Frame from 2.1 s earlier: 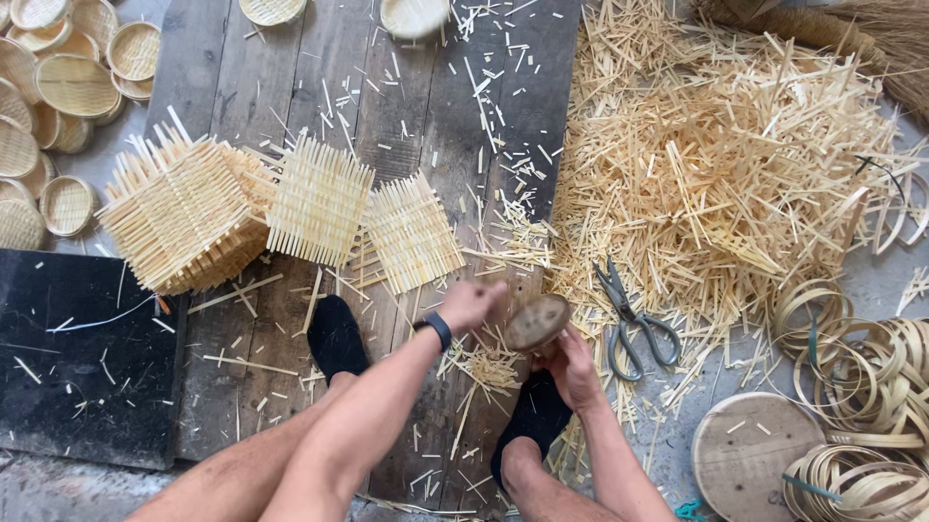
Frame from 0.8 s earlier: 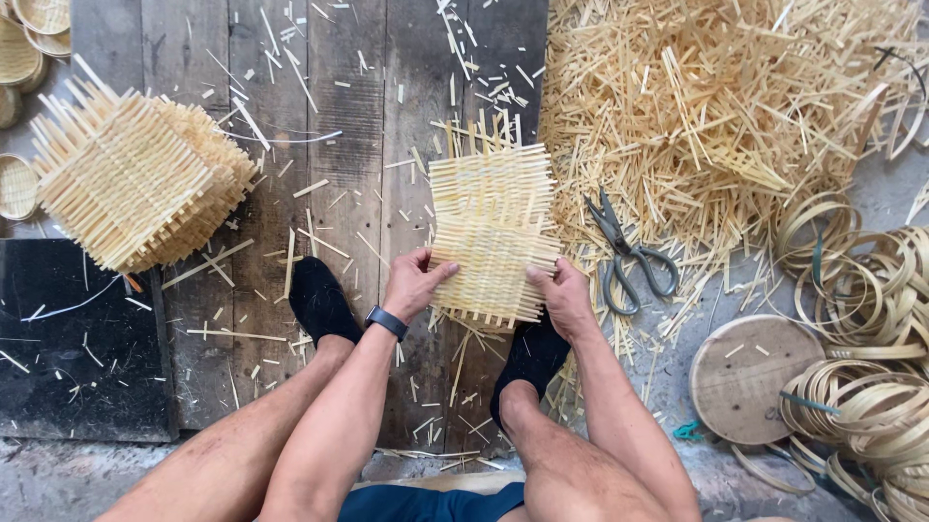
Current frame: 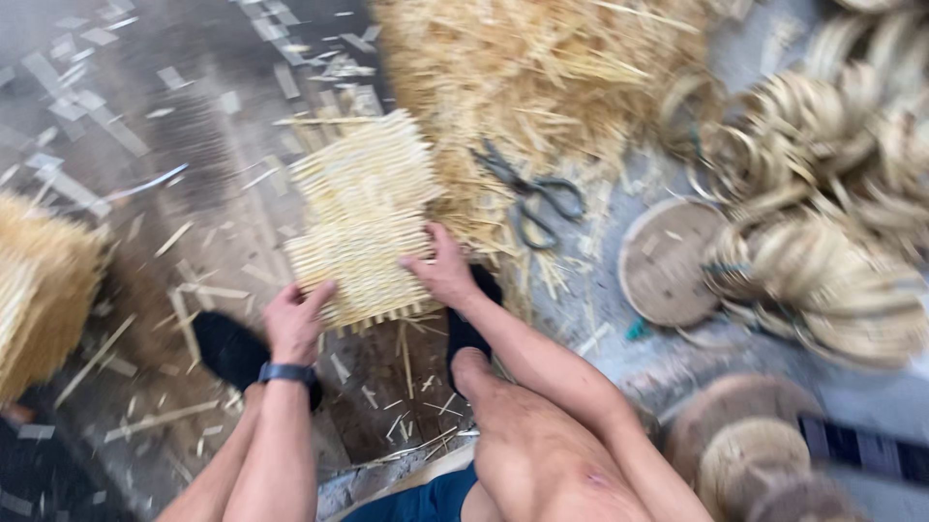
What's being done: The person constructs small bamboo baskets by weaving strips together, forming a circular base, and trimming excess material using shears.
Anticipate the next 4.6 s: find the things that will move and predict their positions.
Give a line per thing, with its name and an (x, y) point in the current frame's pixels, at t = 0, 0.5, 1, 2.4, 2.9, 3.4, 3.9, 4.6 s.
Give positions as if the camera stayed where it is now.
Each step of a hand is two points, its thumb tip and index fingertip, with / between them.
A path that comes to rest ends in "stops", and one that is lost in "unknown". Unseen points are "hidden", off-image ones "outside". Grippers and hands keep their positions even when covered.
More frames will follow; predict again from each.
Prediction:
woven bamboo mat: (363, 267) (370, 310) stops
thin bamboo rim ring: hidden hidden hidden (467, 483) (444, 464) (385, 365) (406, 371) (392, 282)
bundle of small bamboo rings: hidden (764, 258) (790, 256) (598, 220) stops
green tie strip: hidden (711, 270) (792, 300) hidden hidden hidden (581, 248) (581, 248)
left hand: (329, 285)/(323, 276) (294, 284)/(254, 275) (234, 290)/(203, 292) (379, 412)/(398, 361) (309, 353)/(364, 417) (269, 326)/(309, 322) (358, 313)/(364, 340) (347, 283)/(339, 272)
right hand: (400, 256)/(420, 223) (763, 284)/(806, 284) (751, 276)/(740, 281) (429, 498)/(442, 469) (379, 440)/(371, 432) (467, 309)/(440, 335) (429, 297)/(463, 337) (427, 267)/(430, 259)

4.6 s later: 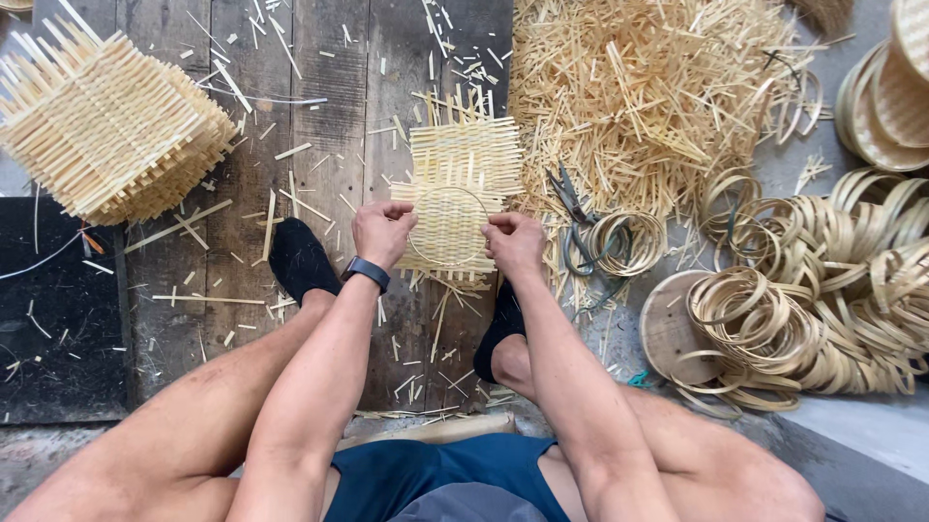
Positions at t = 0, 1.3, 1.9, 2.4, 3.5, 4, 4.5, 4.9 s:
round wooden mold disc: hidden hidden (548, 276) (548, 276) hidden hidden (475, 198) (459, 230)
woven bamboo mat: (447, 232) (459, 225) (460, 221) (481, 230) (454, 222) (443, 225) (499, 187) (502, 227)
woven bamboo mat: (464, 155) (464, 155) (464, 155) (464, 155) (464, 155) (454, 57) (295, 112) (295, 112)
thin bamboo rim ring: (449, 228) (439, 223) (436, 217) (452, 227) (446, 230) (444, 240) (475, 196) (455, 230)
left hand: (412, 213)/(407, 203) (406, 213)/(396, 208) (403, 205)/(395, 196) (454, 191)/(453, 186) (441, 194)/(438, 194) (450, 232)/(432, 205) (454, 225)/(458, 216) (448, 256)/(439, 232)
right hand: (484, 225)/(487, 221) (476, 223)/(480, 219) (481, 208)/(476, 214) (448, 253)/(445, 264) (498, 191)/(514, 199) (491, 96)/(500, 91) (623, 184)/(629, 185) (565, 268)/(570, 260)

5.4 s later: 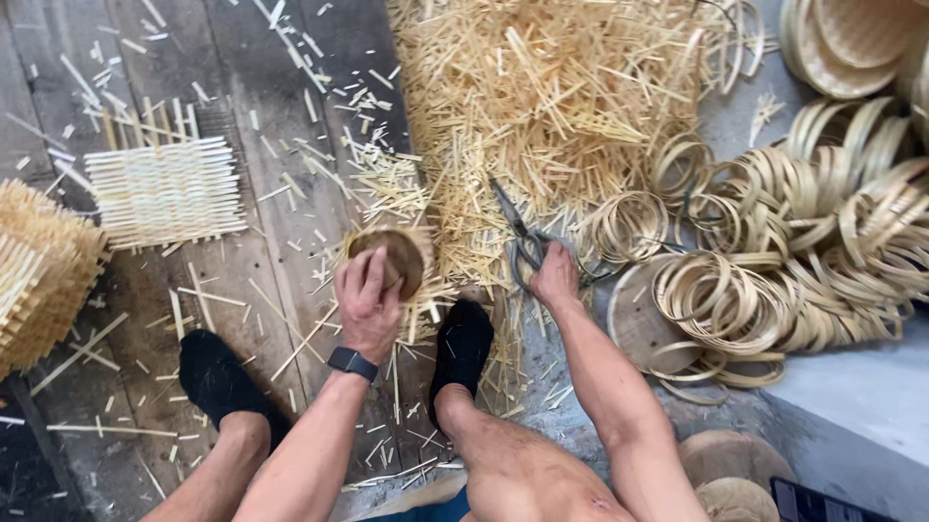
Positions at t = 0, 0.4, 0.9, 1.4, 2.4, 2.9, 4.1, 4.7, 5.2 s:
round wooden mold disc: (386, 264) (396, 258) (406, 262) (401, 263) (401, 260) (405, 265) (401, 270) (395, 271) (403, 264)
metal shears: (524, 236) (515, 272) (478, 254) (479, 253) (458, 244) (466, 247) (460, 249) (466, 251) (516, 225)
thin bamboo rim ring: (386, 262) (396, 256) (405, 261) (400, 263) (400, 259) (404, 263) (401, 269) (395, 271) (403, 265)
left hand: (394, 283)/(383, 250) (388, 281)/(399, 241) (404, 278)/(399, 242) (419, 278)/(405, 241) (415, 280)/(416, 245) (401, 287)/(408, 249) (414, 286)/(419, 256) (394, 289)/(417, 272) (382, 234)/(368, 225)
right hand: (538, 273)/(551, 249) (504, 291)/(535, 290) (509, 265)/(518, 258) (497, 265)/(518, 253) (483, 261)/(498, 242) (494, 256)/(505, 248) (477, 266)/(502, 243) (491, 260)/(508, 263) (461, 266)/(471, 248)

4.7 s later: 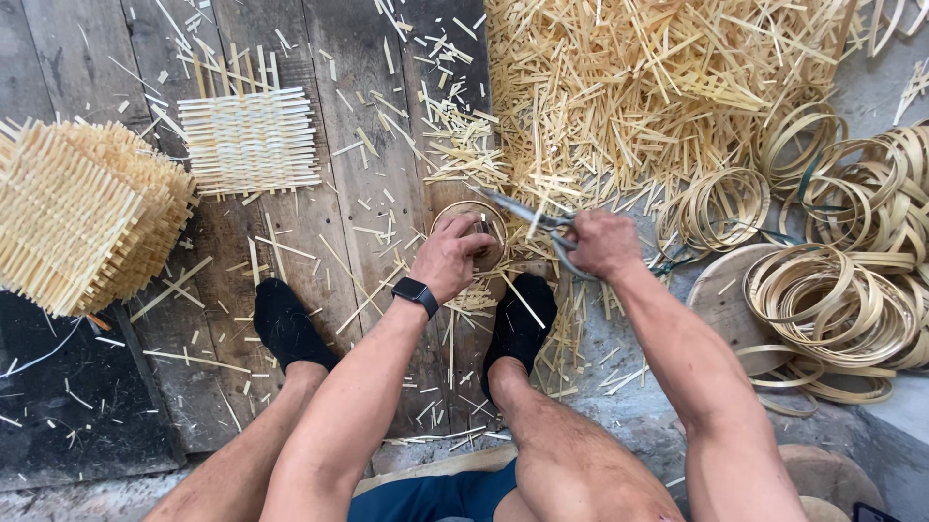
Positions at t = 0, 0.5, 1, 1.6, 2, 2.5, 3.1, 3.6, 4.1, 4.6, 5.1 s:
round wooden mold disc: (469, 236) (476, 230) (477, 255) (478, 259) (476, 265) (478, 243) (477, 264) (477, 273) (457, 259) (456, 257) (494, 273)
woven bamboo mat: (470, 239) (478, 233) (477, 258) (478, 262) (476, 268) (478, 246) (477, 253) (477, 263) (454, 259) (452, 254) (433, 264)
metal shears: (544, 222) (607, 197) stops
thin bamboo rim ring: (469, 236) (476, 230) (477, 255) (478, 259) (476, 265) (478, 243) (477, 253) (477, 263) (454, 258) (452, 254) (433, 264)
left hand: (466, 254)/(492, 240) (459, 196)/(444, 184) (468, 212)/(465, 209) (455, 223)/(453, 217) (452, 239)/(445, 237) (455, 259)/(460, 259) (450, 254)/(457, 227) (471, 266)/(473, 247) (423, 234)/(441, 232) (427, 243)/(429, 254) (389, 248)/(403, 267)
right hand: (568, 233)/(586, 238) (537, 237)/(549, 218) (501, 234)/(503, 235) (502, 236)/(506, 233) (500, 242)/(504, 233) (506, 253)/(505, 260) (510, 259)/(504, 248) (487, 263)/(482, 249) (445, 281)/(484, 252) (443, 270)/(484, 253) (493, 249)/(492, 251)

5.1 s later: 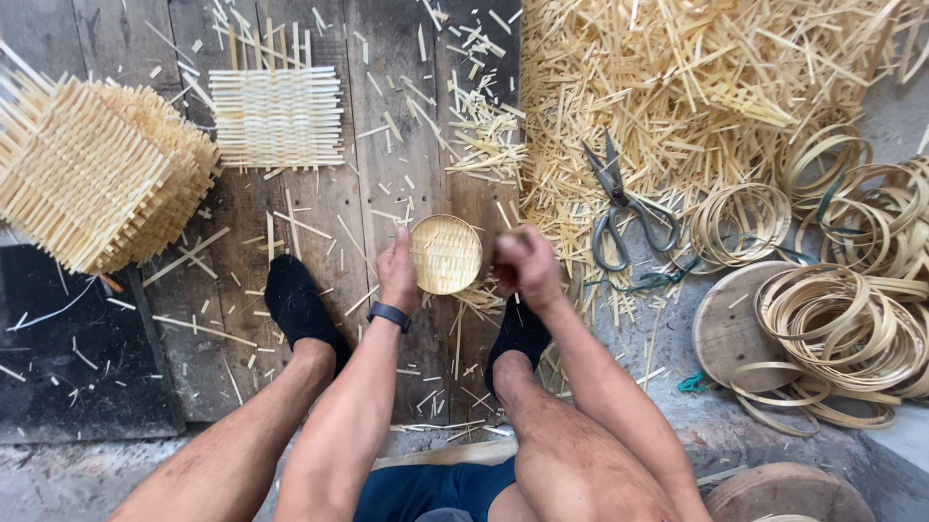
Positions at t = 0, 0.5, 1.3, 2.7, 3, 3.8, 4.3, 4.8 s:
round wooden mold disc: (507, 264) (530, 260) (463, 234) hidden hidden hidden hidden hidden
woven bamboo mat: (276, 116) (276, 116) (276, 116) (459, 229) (459, 227) (497, 222) stops
bundle of small bamboo rings: (740, 225) (740, 225) (740, 225) (740, 225) (740, 225) (753, 238) stops
green tie strip: (669, 276) (669, 276) (669, 276) (669, 276) (669, 276) (772, 265) (722, 283) (728, 279)
left hand: (401, 235)/(414, 255) (418, 236)/(418, 238) (405, 189)/(385, 177) (429, 236)/(421, 223) (428, 234)/(420, 221) (376, 213)/(354, 197) (358, 208)/(332, 194) (345, 210)/(324, 199)
right hand: (508, 239)/(505, 243) (550, 260)/(537, 267) (485, 250)/(486, 254) (496, 236)/(504, 216) (495, 235)/(503, 215) (700, 262)/(706, 256) (734, 282)/(740, 273) (769, 262)/(794, 254)

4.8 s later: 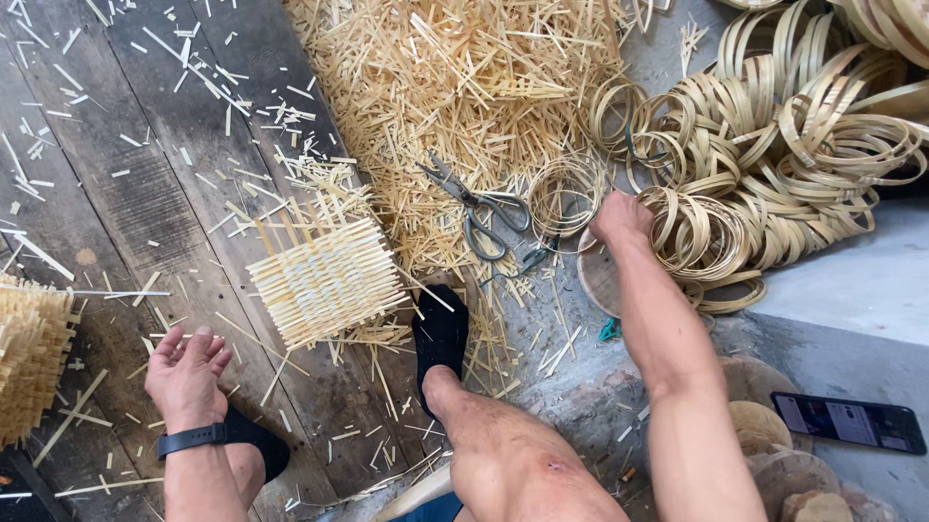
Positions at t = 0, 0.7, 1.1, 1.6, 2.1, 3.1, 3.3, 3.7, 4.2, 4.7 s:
thin bamboo rim ring: hidden hidden hidden hidden (561, 208) (429, 397) (418, 424) (421, 410) (375, 314) (361, 318)
bundle of small bamboo rings: (566, 199) (566, 199) (566, 199) (553, 212) (552, 215) (566, 191) stops
green tie strip: (559, 246) (673, 241) (510, 134) (353, 31) stops
left hand: (205, 332)/(181, 331) (201, 325)/(188, 320) (200, 322)/(188, 318) (186, 330)/(176, 330) (174, 328)/(162, 326) (329, 336)/(368, 300) (278, 299)/(364, 339) (274, 283)/(330, 360) (292, 274)/(318, 284) (297, 264)/(293, 291)
right hand: (598, 217)/(613, 203) (691, 224)/(690, 232) outside (553, 179)/(558, 162) (593, 179)/(591, 179) (372, 371)/(369, 343) (365, 396)/(353, 390) (354, 391)/(359, 379) (419, 241)/(396, 273) (367, 244)/(414, 271)

